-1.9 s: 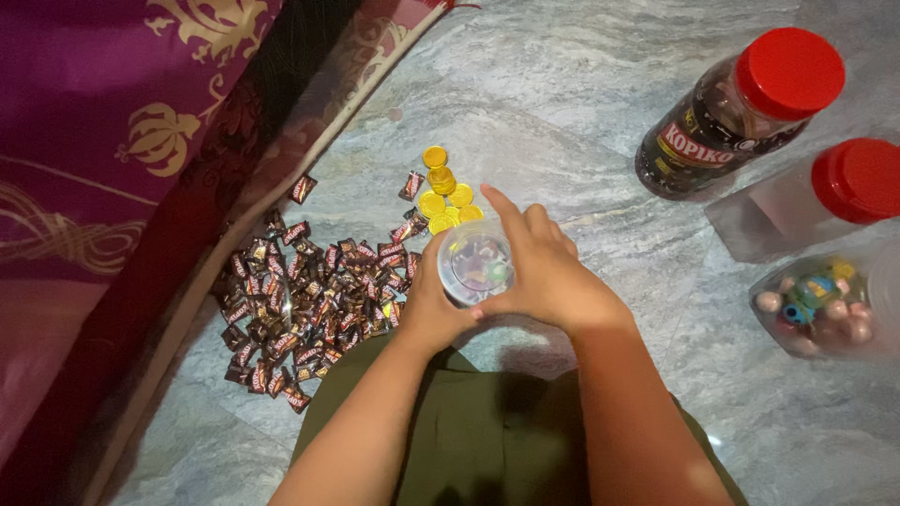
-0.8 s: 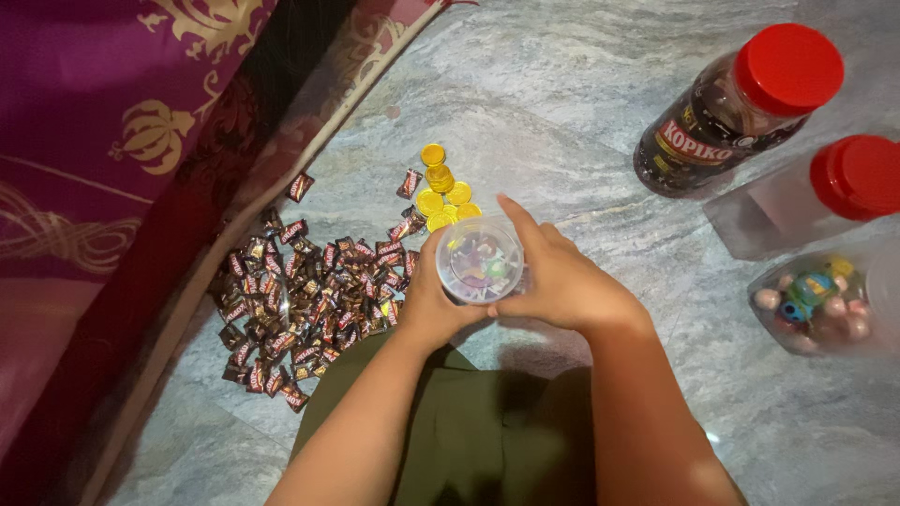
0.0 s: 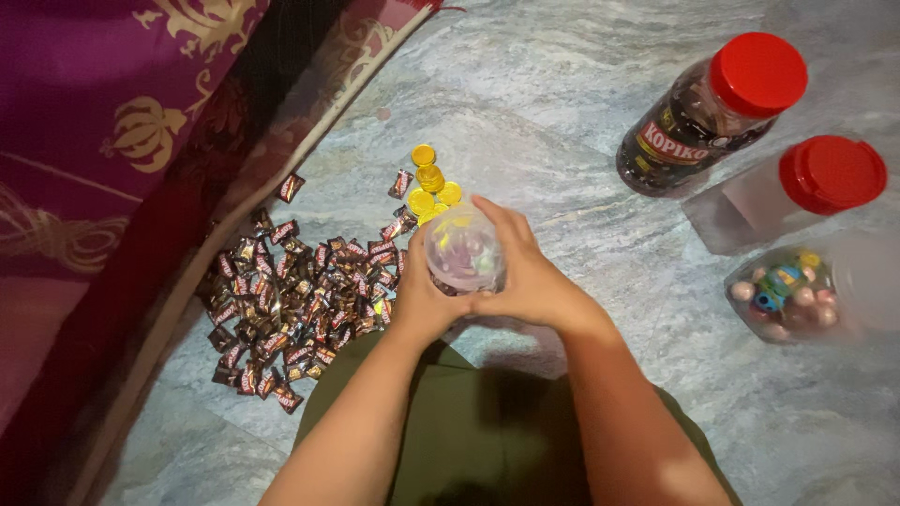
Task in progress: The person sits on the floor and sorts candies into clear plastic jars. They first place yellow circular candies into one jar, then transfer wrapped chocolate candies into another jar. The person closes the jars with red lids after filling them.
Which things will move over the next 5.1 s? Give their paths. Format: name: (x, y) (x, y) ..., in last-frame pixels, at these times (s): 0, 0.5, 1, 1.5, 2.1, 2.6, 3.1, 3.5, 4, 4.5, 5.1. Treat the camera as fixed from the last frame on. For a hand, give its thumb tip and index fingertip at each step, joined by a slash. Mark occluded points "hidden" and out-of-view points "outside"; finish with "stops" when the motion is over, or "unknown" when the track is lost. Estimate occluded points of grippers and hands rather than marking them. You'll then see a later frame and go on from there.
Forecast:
clear jar of purple lollipops: (461, 267) (491, 264) (626, 301) (797, 392) (864, 389) (875, 367) (880, 388) stops
translucent round lid: (464, 247) (499, 249) (659, 289) (864, 401) outside outside outside stops
clear square jar with white label: (745, 207) (745, 207) (745, 207) (745, 207) (745, 207) (745, 207) (745, 207) (745, 207) (759, 214) (736, 242) (538, 323)
red lid with handle: (834, 173) (834, 173) (834, 173) (834, 173) (834, 173) (834, 173) (834, 173) (834, 173) (847, 172) (830, 203) (580, 279)
left hand: (485, 298)/(435, 219) (515, 309)/(463, 208) (668, 365)/(659, 243) (870, 500)/(886, 343) outside outside outside (805, 244)/(814, 194) (818, 253)/(795, 157) (780, 273)/(768, 173) (567, 357)/(527, 260)
right hand: (469, 306)/(473, 194) (508, 311)/(522, 211) (661, 363)/(730, 269) (875, 465)/outside outside outside outside outside (844, 188)/outside (828, 216)/(890, 179) (554, 313)/(613, 224)

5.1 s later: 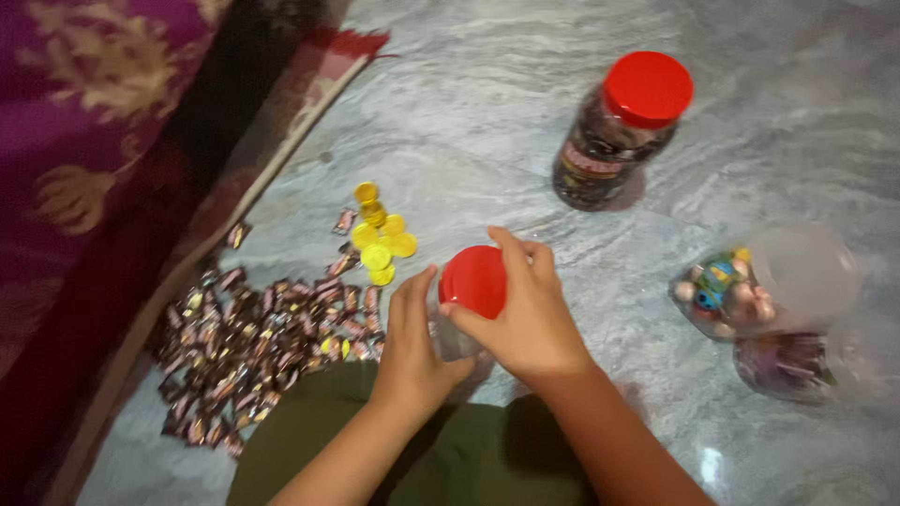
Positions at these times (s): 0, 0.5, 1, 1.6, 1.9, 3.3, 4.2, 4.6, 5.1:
clear square jar with white label: (464, 332) (417, 338) (414, 340) (419, 337) (418, 336) (417, 340) (423, 334) (424, 332) (424, 316)
red lid with handle: (478, 282) (417, 304) (416, 304) (416, 311) (419, 307) (418, 314) (428, 307) (428, 305) (506, 267)
left hand: (480, 359)/(429, 270) (437, 365)/(375, 295) (430, 359)/(370, 291) (428, 366)/(373, 293) (424, 359)/(374, 295) (423, 370)/(376, 293) (424, 371)/(380, 291) (422, 369)/(378, 291) (430, 367)/(373, 292)
right hand: (451, 315)/(498, 229) (380, 343)/(429, 256) (386, 347)/(413, 269) (397, 360)/(406, 266) (378, 347)/(433, 263) (402, 373)/(403, 260) (398, 370)/(442, 248) (406, 362)/(439, 246) (472, 318)/(527, 220)

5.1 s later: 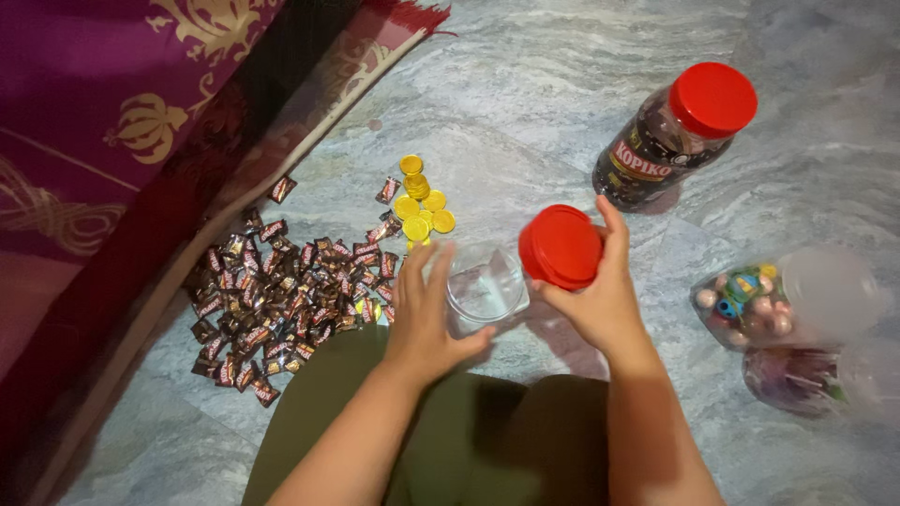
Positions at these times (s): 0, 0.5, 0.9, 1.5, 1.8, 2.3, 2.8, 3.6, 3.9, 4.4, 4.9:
clear square jar with white label: (485, 285) (485, 285) (485, 285) (485, 285) (485, 285) (485, 285) (485, 285) (485, 285) (485, 285) (485, 285) (458, 284)
red lid with handle: (561, 246) (592, 260) (572, 270) (567, 269) (560, 275) stops
gold coin candy: (367, 308) (367, 308) (367, 308) (367, 308) (367, 308) (366, 302) (365, 297) (357, 292) (356, 283) (371, 235) (466, 247)
left hand: (483, 330)/(446, 249) (602, 297)/(572, 247) (576, 289)/(558, 264) (577, 289)/(559, 265) (605, 281)/(591, 248) (356, 286)/(357, 267) (352, 293)/(354, 285) (347, 292)/(355, 282) (341, 286)/(353, 273) (366, 250)/(357, 229) (422, 274)/(435, 232)
right hand: (535, 286)/(602, 199) (579, 298)/(626, 234) (565, 286)/(603, 249) (568, 288)/(596, 239) (587, 261)/(595, 230) (390, 295)/(384, 274) (379, 311)/(379, 303) (366, 297)/(373, 282) (372, 281)/(381, 268) (388, 244)/(387, 231) (478, 239)/(474, 234)

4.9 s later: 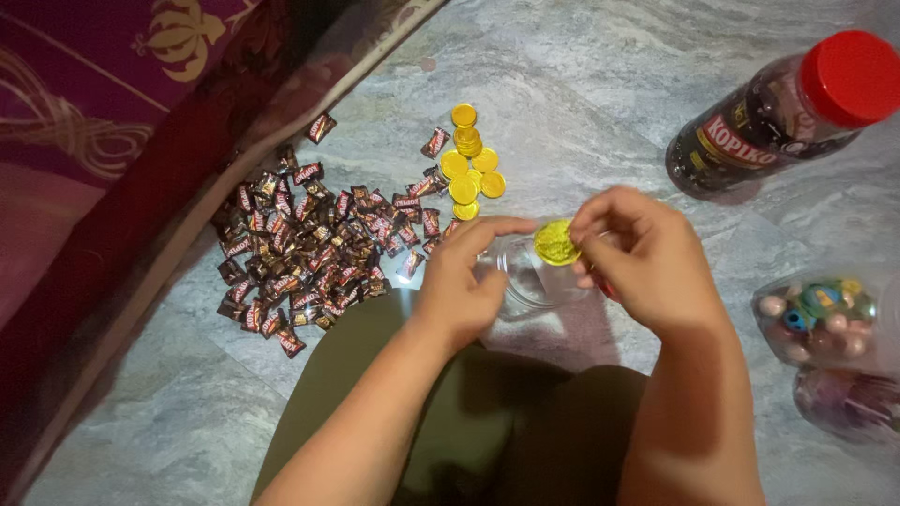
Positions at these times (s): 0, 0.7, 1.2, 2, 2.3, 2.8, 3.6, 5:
clear square jar with white label: (529, 275) (528, 274) (529, 274) (541, 270) (551, 268) (529, 278) (447, 212) (373, 170)
gold coin candy: (558, 242) hidden hidden (472, 257) (476, 259) (471, 277) (411, 236) (372, 218)
left hand: (501, 269)/(525, 220) (518, 332)/(512, 221) (498, 325)/(493, 219) (481, 303)/(477, 200) (481, 248)/(482, 197) (444, 264)/(477, 204) (359, 207)/(383, 173) (303, 213)/(322, 184)
right hand: (576, 235)/(570, 227) (515, 279)/(509, 271) (500, 292)/(494, 280) (517, 279)/(487, 260) (514, 282)/(492, 265) (497, 296)/(479, 280) (548, 204)/(531, 197) (461, 223)/(456, 198)

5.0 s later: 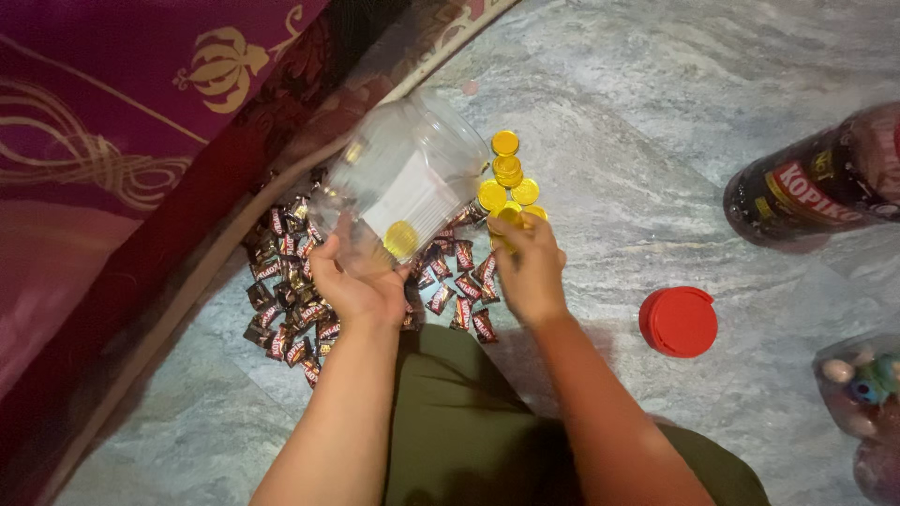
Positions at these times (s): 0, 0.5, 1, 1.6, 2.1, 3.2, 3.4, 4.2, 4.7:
clear square jar with white label: (404, 183) (427, 192) (508, 250) (541, 301) (538, 294) (441, 196) (437, 195) (438, 197) (448, 199)
gold coin candy: (401, 238) (417, 242) (473, 270) (470, 320) (466, 318) (423, 251) (418, 251) (422, 252) (427, 252)
gold coin candy: (508, 218) (596, 198) (618, 268) (491, 305) (483, 308) (424, 247) (419, 248) (425, 250) (429, 250)
gold coin candy: (509, 241) (509, 241) (509, 241) (509, 241) (509, 241) (509, 241) (509, 241) (513, 268) (571, 209)
left hand: (328, 237)/(349, 201) (345, 235)/(372, 195) (410, 243)/(445, 203) (443, 278)/(484, 225) (443, 272)/(483, 226) (352, 232)/(382, 197) (347, 233)/(377, 197) (351, 234)/(385, 198) (356, 231)/(392, 196)
right hand: (497, 246)/(492, 219) (611, 189)/(625, 170) (629, 257)/(620, 239) (510, 327)/(490, 295) (506, 323)/(487, 284) (559, 231)/(550, 223) (527, 252)/(517, 239) (506, 276)/(518, 264) (580, 208)/(590, 194)

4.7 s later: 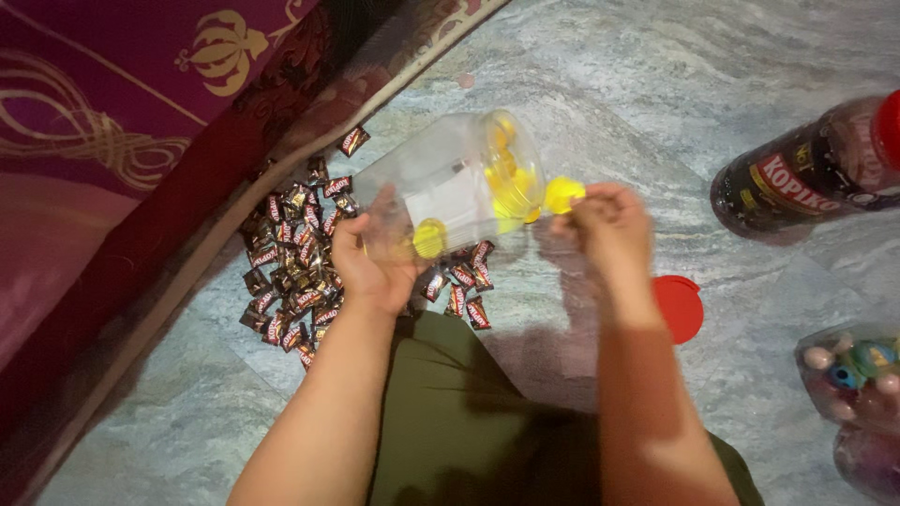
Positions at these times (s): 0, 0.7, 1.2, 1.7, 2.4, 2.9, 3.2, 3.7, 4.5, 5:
clear square jar with white label: (449, 188) (498, 235) (522, 270) (542, 282) (523, 266) (507, 231) (477, 198) (461, 192) (424, 173) (424, 176)
gold coin candy: (429, 239) (466, 261) (477, 286) (471, 280) (463, 271) (448, 254) (429, 245) (421, 244) (408, 239) (407, 240)
gold coin candy: (430, 235) (469, 257) (480, 280) (479, 282) (478, 285) (470, 261) (451, 250) (444, 248) (429, 234) (429, 236)
gold coin candy: (564, 195) (538, 236) (482, 271) (487, 295) (480, 276) (469, 251) (448, 238) (440, 233) (427, 223) (427, 225)
gold coin candy: (505, 206) (505, 206) (505, 206) (505, 206) (505, 206) hidden hidden hidden (515, 219) (536, 207)
left hand: (362, 217)/(395, 186) (403, 221)/(452, 198) (438, 238)/(483, 213) (457, 245)/(502, 229) (440, 235)/(483, 213) (414, 223)/(454, 198) (387, 220)/(422, 188) (373, 225)/(408, 190) (354, 227)/(388, 196) (351, 226)/(389, 196)
right hand: (573, 198)/(582, 185) (576, 238)/(563, 226) (511, 301)/(497, 281) (490, 308)/(486, 302) (515, 291)/(499, 270) (597, 215)/(590, 202) (598, 199)/(597, 188) (514, 268)/(503, 235) (507, 269)/(496, 244) (522, 243)/(520, 240)

